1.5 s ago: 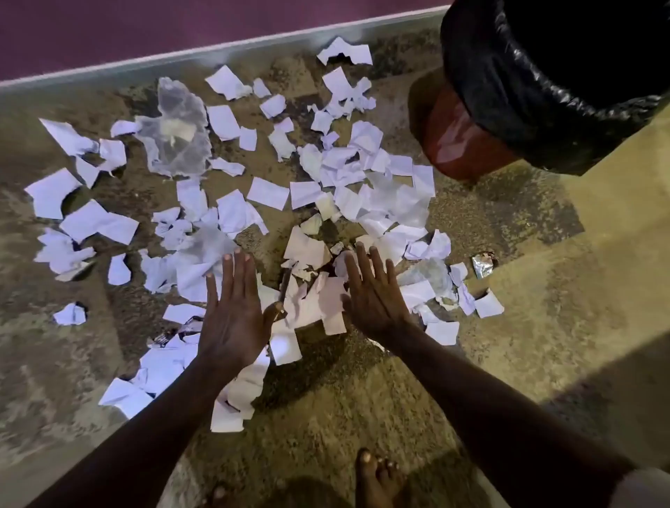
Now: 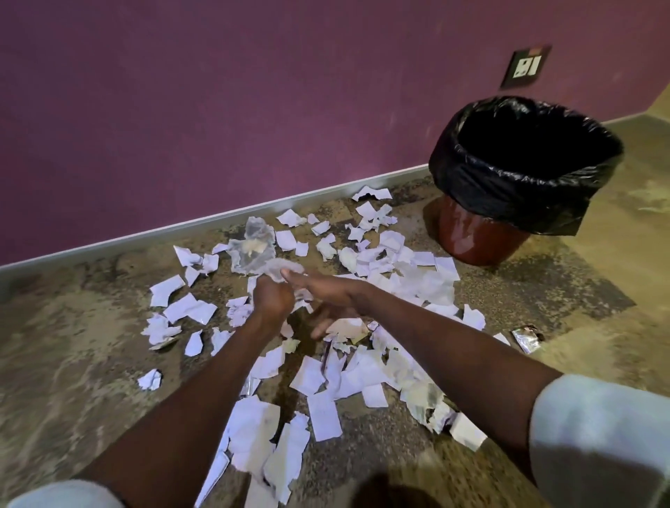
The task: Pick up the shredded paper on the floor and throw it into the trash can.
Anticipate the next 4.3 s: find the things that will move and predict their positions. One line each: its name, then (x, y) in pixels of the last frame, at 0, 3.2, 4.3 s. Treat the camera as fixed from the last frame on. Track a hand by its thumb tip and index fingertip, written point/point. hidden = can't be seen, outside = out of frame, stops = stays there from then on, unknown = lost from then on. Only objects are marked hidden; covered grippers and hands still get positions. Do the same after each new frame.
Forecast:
bunch of white paper scraps: (283, 274) (548, 121) hidden
left hand: (289, 284)/(290, 284) (355, 281)/(337, 255) (321, 381)/(312, 353)
right hand: (279, 269)/(290, 277) (567, 107)/(537, 122) (402, 277)/(411, 267)

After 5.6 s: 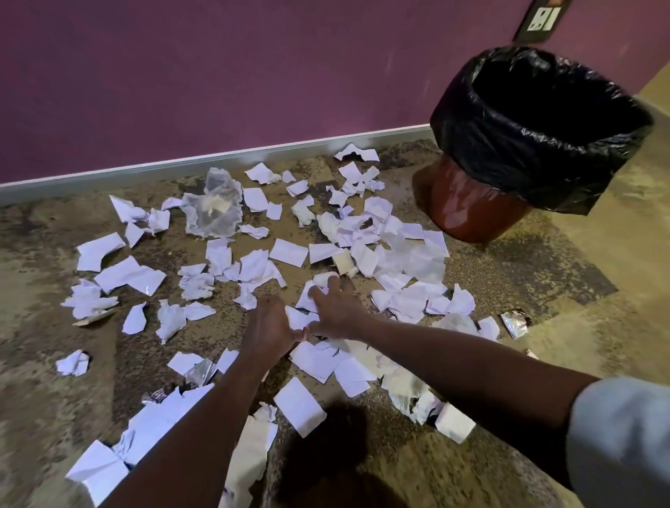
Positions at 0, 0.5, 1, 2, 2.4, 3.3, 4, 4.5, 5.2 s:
bunch of white paper scraps: (308, 306) (299, 278) (307, 258) (563, 84) hidden hidden hidden hidden hidden
bunch of white paper scraps: hidden hidden hidden (393, 357) (393, 357) (393, 357) (368, 320) (355, 262) (339, 251)
wad of translucent wrapper and paper scraps: (475, 363) (475, 363) (475, 363) (475, 363) (475, 363) (475, 363) (420, 350) (393, 311) (390, 318)
left hand: (308, 333)/(280, 306) (282, 282)/(279, 293) (305, 265)/(308, 269) (320, 254)/(313, 245) (314, 269)/(292, 261) (317, 373)/(304, 333) (287, 317)/(282, 313) (284, 294)/(269, 289) (337, 265)/(340, 286)
right hand: (308, 328)/(315, 296) (312, 289)/(317, 283) (295, 238)/(290, 251) (548, 89)/(544, 83) (597, 44)/(571, 70) (398, 368)/(378, 318) (377, 303)/(365, 300) (362, 254)/(362, 247) (328, 234)/(322, 246)

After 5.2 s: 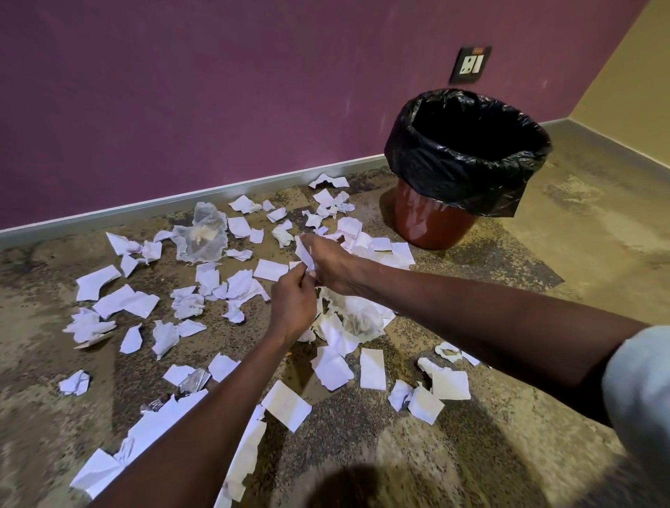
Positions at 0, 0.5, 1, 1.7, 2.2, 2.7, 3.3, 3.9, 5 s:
bunch of white paper scraps: (306, 255) (342, 273) (340, 291) (329, 265) (362, 232) (495, 101) hidden hidden hidden
wad of translucent wrapper and paper scraps: (358, 316) (358, 316) (365, 321) (364, 318) (366, 307) (359, 304) (359, 304) (349, 303) (327, 284)
left hand: (308, 270)/(312, 288) (319, 316)/(317, 300) (301, 332)/(309, 321) (339, 277)/(330, 270) (359, 244)/(354, 226) (330, 282)/(322, 269) (319, 312)/(314, 302) (317, 333)/(318, 309) (333, 290)/(339, 279)
right hand: (300, 246)/(296, 257) (350, 280)/(342, 287) (340, 303)/(345, 313) (310, 258)/(312, 268) (356, 224)/(345, 225) (543, 71)/(494, 88) (411, 169)/(412, 179) (360, 322)/(343, 293) (321, 263)/(323, 271)

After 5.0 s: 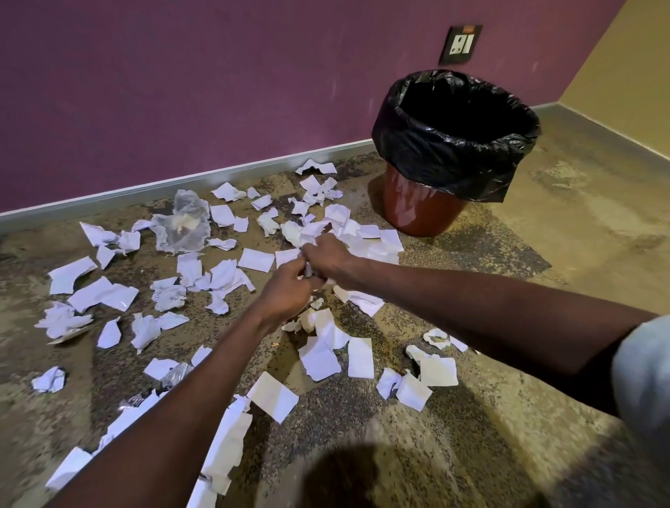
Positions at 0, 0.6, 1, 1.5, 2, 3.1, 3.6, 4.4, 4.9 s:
wad of translucent wrapper and paper scraps: (312, 272) (319, 302) (319, 313) (324, 302) (321, 279) (394, 132) (481, 78) hidden hidden
left hand: (318, 278)/(324, 267) (304, 335)/(310, 281) (302, 326)/(308, 295) (302, 319)/(301, 315) (307, 272)/(301, 260) (308, 261)/(313, 255) (291, 270)/(297, 267) (317, 312)/(310, 298) (327, 373)/(334, 329)
right hand: (306, 251)/(308, 260) (334, 345)/(315, 279) (324, 339)/(316, 297) (321, 306)/(331, 297) (310, 261)/(308, 275) (395, 102)/(387, 125) (546, 27)/(490, 84) (413, 198)/(414, 212) (426, 409)/(402, 340)

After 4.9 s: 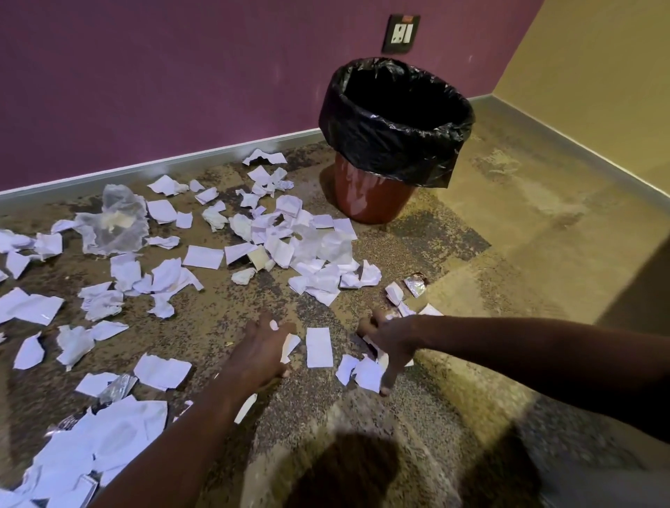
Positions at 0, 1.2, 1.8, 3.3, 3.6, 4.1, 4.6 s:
bunch of white paper scraps: (368, 367) (285, 331) (285, 283) (259, 277) (257, 266) (302, 179) (403, 71)
left hand: (286, 367)/(291, 322) (280, 340)/(265, 326) (253, 304)/(245, 305) (267, 279)/(263, 272) (278, 275)/(250, 247) (267, 238)/(235, 231) (241, 261)/(212, 262)
right hand: (384, 389)/(359, 326) (304, 341)/(291, 328) (276, 270)/(272, 272) (246, 260)/(244, 276) (256, 273)/(252, 270) (298, 182)/(293, 170) (418, 65)/(406, 65)

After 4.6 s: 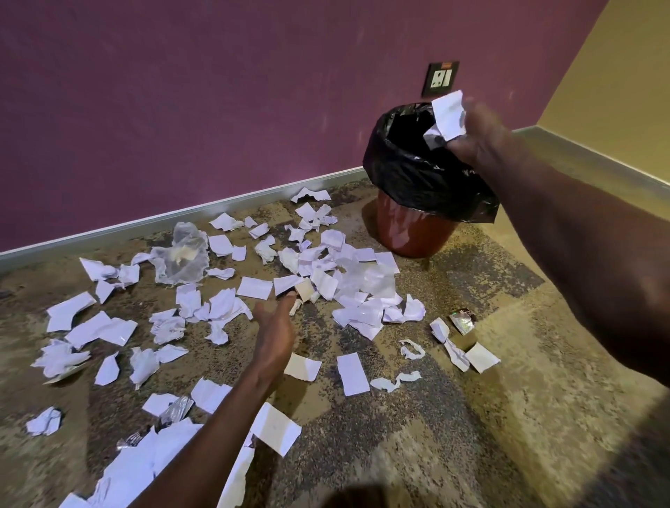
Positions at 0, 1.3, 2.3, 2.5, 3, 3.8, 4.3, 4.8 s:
bunch of flat white paper pieces: (353, 374) (353, 374) (344, 370) (352, 377) (330, 351) (418, 295) (455, 321) (433, 323)
left hand: (292, 294)/(265, 294) (301, 379)/(309, 350) (315, 371)/(312, 372) (298, 364)/(290, 357) (311, 363)/(318, 357) (331, 348)/(332, 339) (322, 348)/(328, 338) (325, 348)/(330, 337)
right hand: (461, 111)/(449, 112) (403, 398)/(392, 342) (346, 393)/(338, 347) (345, 384)/(347, 356) (329, 347)/(327, 332) (431, 292)/(417, 276) (442, 313)/(461, 322) (432, 336)/(440, 330)

